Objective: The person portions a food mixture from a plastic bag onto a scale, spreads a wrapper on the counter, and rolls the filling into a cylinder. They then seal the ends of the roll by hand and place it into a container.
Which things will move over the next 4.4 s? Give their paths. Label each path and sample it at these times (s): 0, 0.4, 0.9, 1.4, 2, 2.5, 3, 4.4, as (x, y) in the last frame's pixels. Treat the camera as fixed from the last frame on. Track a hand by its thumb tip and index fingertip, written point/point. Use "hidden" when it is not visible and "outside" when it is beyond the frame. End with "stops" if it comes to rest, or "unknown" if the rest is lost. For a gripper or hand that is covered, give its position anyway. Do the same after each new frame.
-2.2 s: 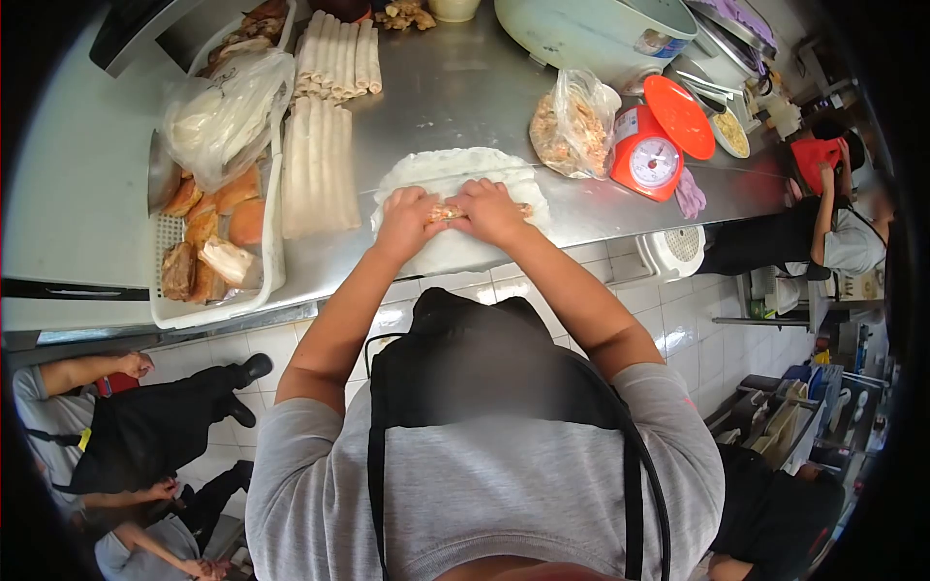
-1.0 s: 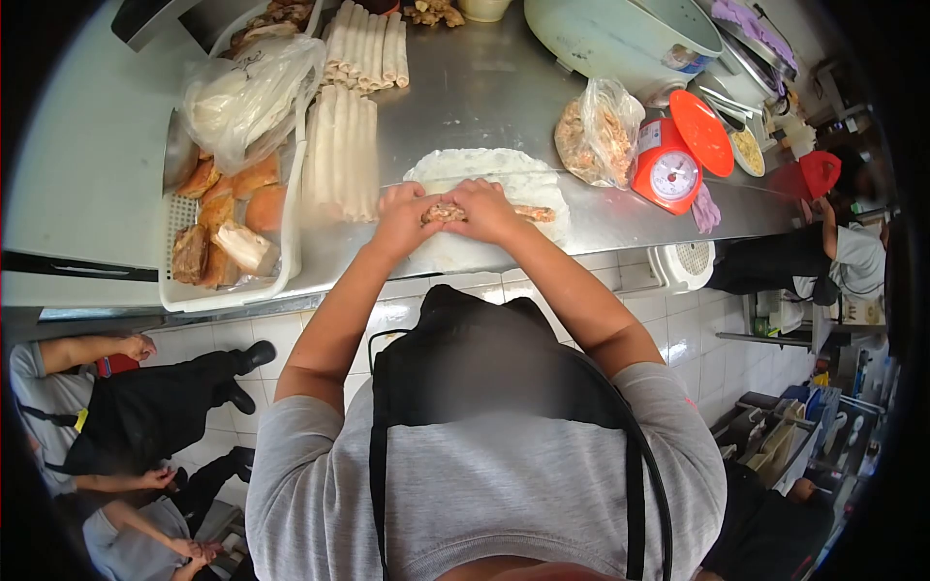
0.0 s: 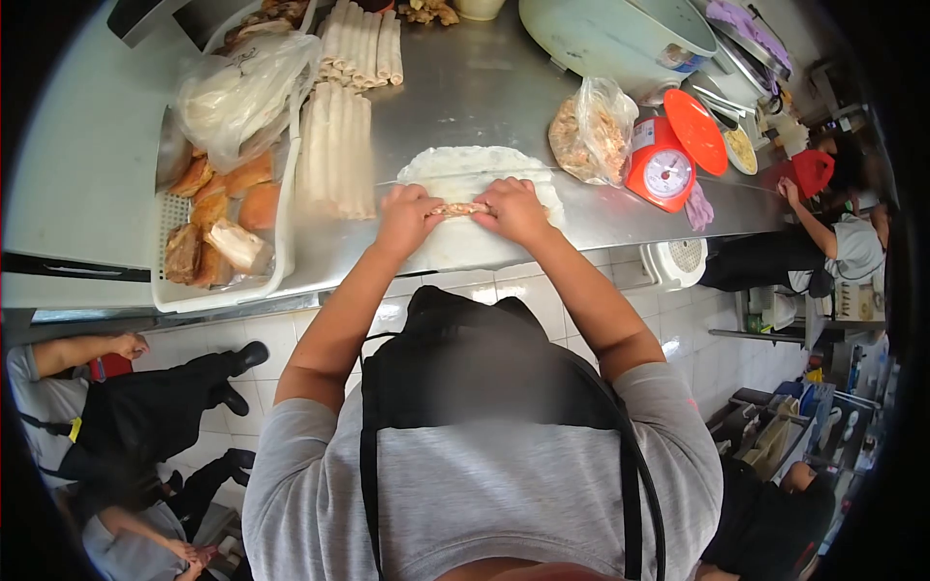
white wrapper rolled with filling: (471, 206) (479, 208) (483, 208) (488, 188) (482, 191) (475, 190) stops
left hand: (439, 219)/(442, 204) (433, 222)/(433, 202) (438, 275)/(443, 239) (447, 179)/(438, 181) (444, 186)/(430, 183) (445, 188)/(429, 184) (443, 181)/(423, 182) (438, 168)/(418, 175)
right hand: (478, 218)/(478, 207) (524, 218)/(522, 206) (542, 252)/(535, 216) (533, 189)/(533, 178) (505, 215)/(502, 203) (486, 217)/(483, 204) (460, 220)/(459, 206) (424, 228)/(428, 210)

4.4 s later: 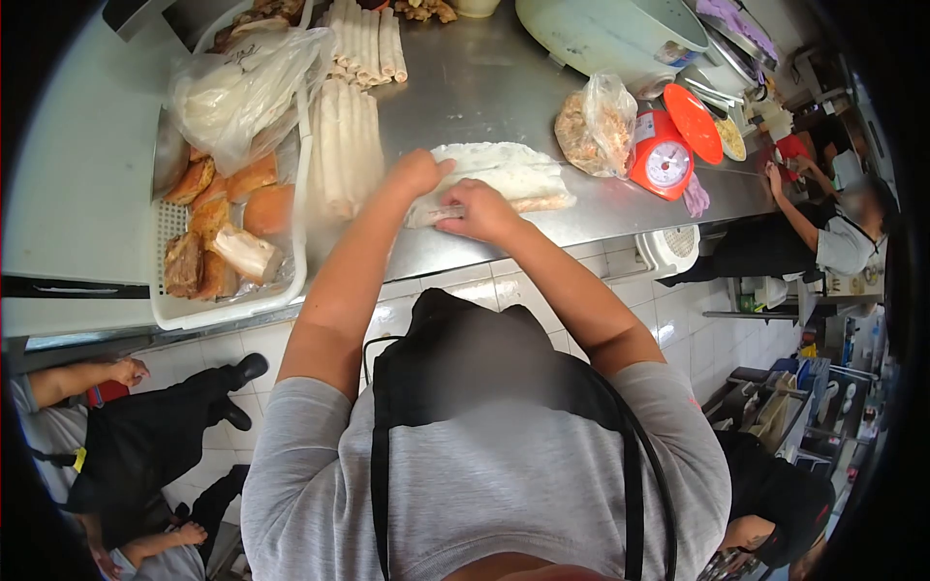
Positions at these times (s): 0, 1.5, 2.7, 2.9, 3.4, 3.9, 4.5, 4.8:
white wrapper rolled with filling: (487, 186) (491, 195) (504, 193) (504, 195) (495, 196) (491, 187) stops
left hand: (452, 165)/(430, 172) (452, 176)/(430, 176) (503, 176)/(485, 165) (496, 176)/(487, 168) (450, 228)/(443, 213) (444, 204)/(443, 193) (471, 209)/(470, 197) (470, 210)/(469, 199)
right hand: (444, 226)/(447, 207) (513, 219)/(515, 205) (535, 218)/(538, 203) (532, 219)/(536, 204) (541, 215)/(542, 204) (531, 204)/(531, 191) (513, 206)/(512, 195) (499, 209)/(500, 194)

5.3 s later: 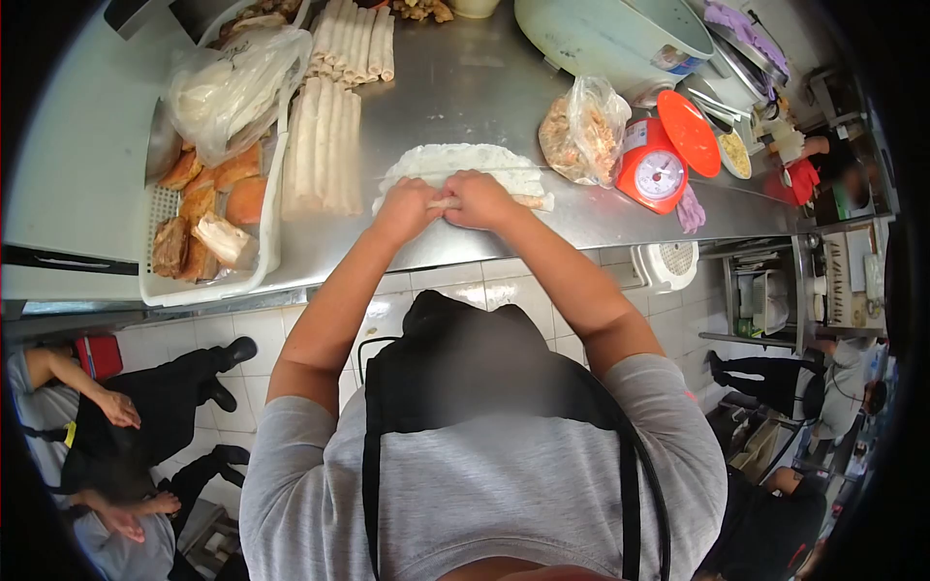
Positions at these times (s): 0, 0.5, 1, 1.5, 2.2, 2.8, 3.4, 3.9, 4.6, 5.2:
white wrapper rolled with filling: (462, 189) (473, 192) (465, 182) (463, 181) (469, 178) (463, 171) (470, 171) stops
clear plastic bag of food mixture: (583, 134) (583, 134) (583, 134) (583, 134) (583, 134) (583, 134) (571, 133) (572, 128) (557, 91) (557, 91)
left hand: (438, 211)/(438, 199) (422, 211)/(425, 199) (422, 192)/(422, 182) (445, 199)/(446, 183) (422, 191)/(421, 179) (447, 183)/(448, 170) (450, 181)/(449, 169) stops
right hand: (450, 212)/(451, 199) (532, 209)/(531, 201) (496, 198)/(495, 184) (471, 198)/(471, 183) (519, 190)/(519, 180) (496, 184)/(493, 170) (574, 100)/(576, 94) (569, 163)/(614, 133) (587, 94)/(605, 105) (532, 198)/(509, 162)

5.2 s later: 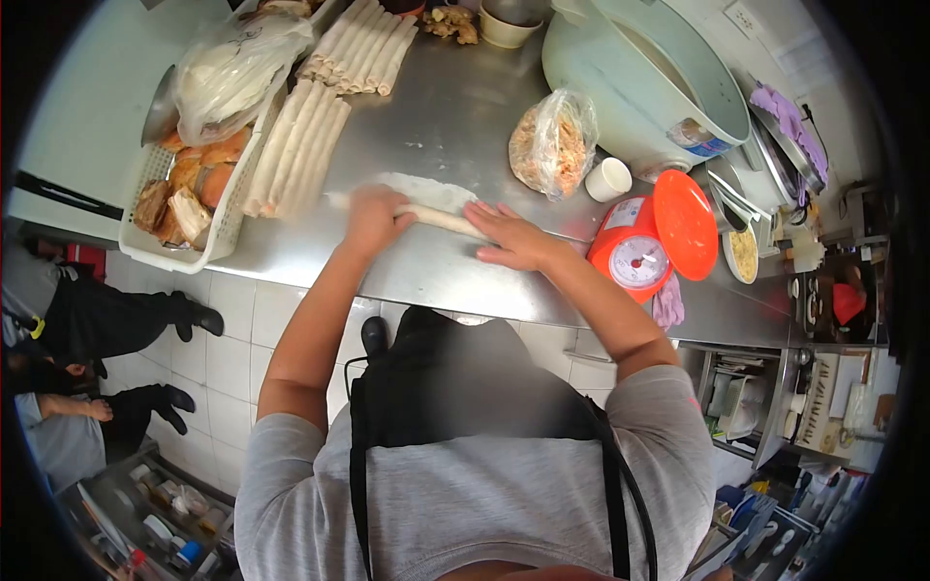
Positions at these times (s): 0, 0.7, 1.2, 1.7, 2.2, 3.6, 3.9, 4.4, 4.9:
white wrapper rolled with filling: (427, 214) (392, 208) (415, 212) (415, 213) (381, 207) (418, 213) (421, 212) (414, 203) (423, 201)
left hand: (409, 218)/(404, 205) (359, 213)/(353, 195) (359, 213)/(353, 195) (355, 213)/(349, 194) (354, 217)/(346, 202) (367, 219)/(371, 202) (358, 208)/(357, 193) (357, 193)/(357, 191) (391, 204)/(395, 189)
right hand: (479, 256)/(469, 211) (422, 239)/(407, 186) (530, 221)/(528, 190) (600, 146)/(620, 139) (397, 220)/(379, 176) (457, 234)/(462, 219) (499, 235)/(502, 228) (456, 228)/(457, 208) (460, 216)/(458, 202)

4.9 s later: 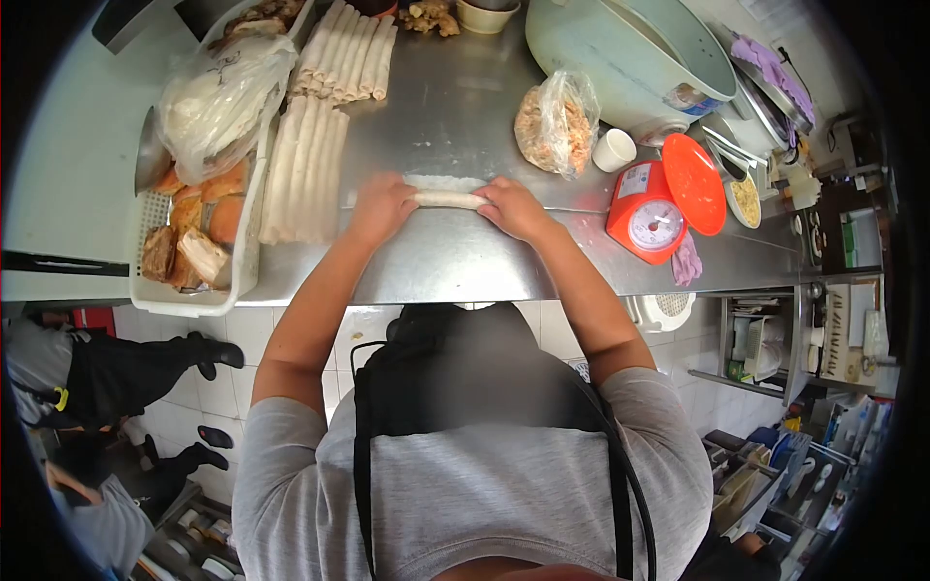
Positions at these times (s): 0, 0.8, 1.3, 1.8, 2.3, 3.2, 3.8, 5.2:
white wrapper rolled with filling: (443, 199) (441, 184) (441, 181) (437, 180) (444, 175) (459, 183) (492, 149) (567, 185)
left hand: (413, 207)/(414, 192) (412, 182)/(410, 175) (416, 182)/(417, 172) (400, 199)/(418, 205) (413, 170)/(426, 181) (426, 130)/(452, 137) (520, 156)/(516, 140) (569, 184)/(570, 169)
right hand: (482, 208)/(478, 195) (471, 189)/(466, 179) (450, 194)/(444, 175) (434, 191)/(430, 174) (463, 191)/(459, 167) (474, 227)/(466, 202) (538, 162)/(537, 128) (588, 188)/(589, 177)

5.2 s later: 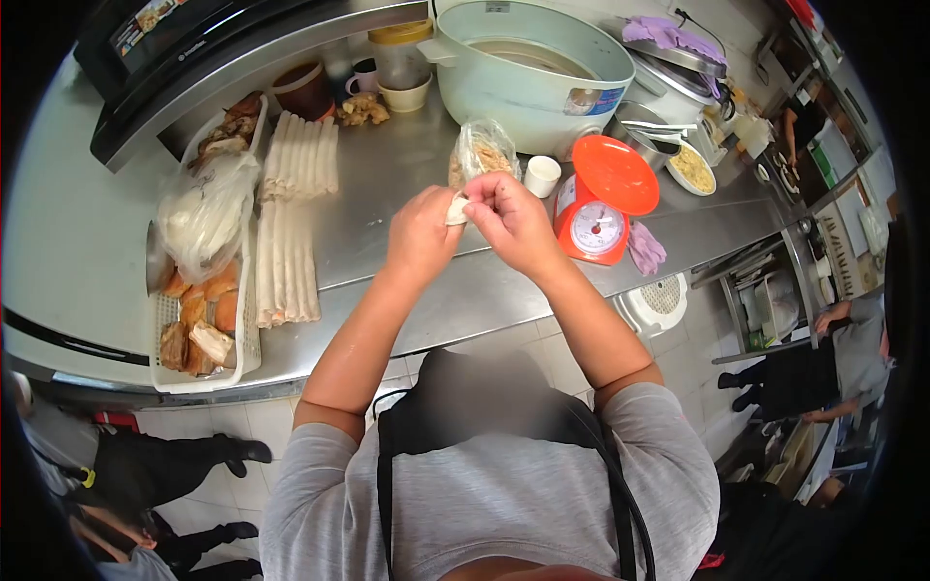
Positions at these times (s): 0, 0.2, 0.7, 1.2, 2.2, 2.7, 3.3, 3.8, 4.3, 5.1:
white wrapper rolled with filling: (456, 214) (446, 215) (422, 220) (405, 232) (382, 241) (368, 245) (364, 236) (386, 230) (390, 215) (501, 266)
left hand: (461, 212)/(459, 201) (453, 214)/(450, 204) (439, 216)/(433, 211) (426, 216)/(422, 198) (408, 226)/(401, 221) (369, 175)/(379, 185) (265, 173)/(290, 172) (282, 260)/(363, 234) (419, 205)/(418, 193) (522, 275)/(521, 272)
right hand: (469, 208)/(467, 200) (455, 210)/(458, 201) (449, 222)/(425, 209) (410, 262)/(395, 243) (420, 230)/(397, 223) (393, 240)/(389, 211) (400, 261)/(398, 260) (436, 171)/(417, 154) (392, 198)/(386, 153) (516, 263)/(515, 253)

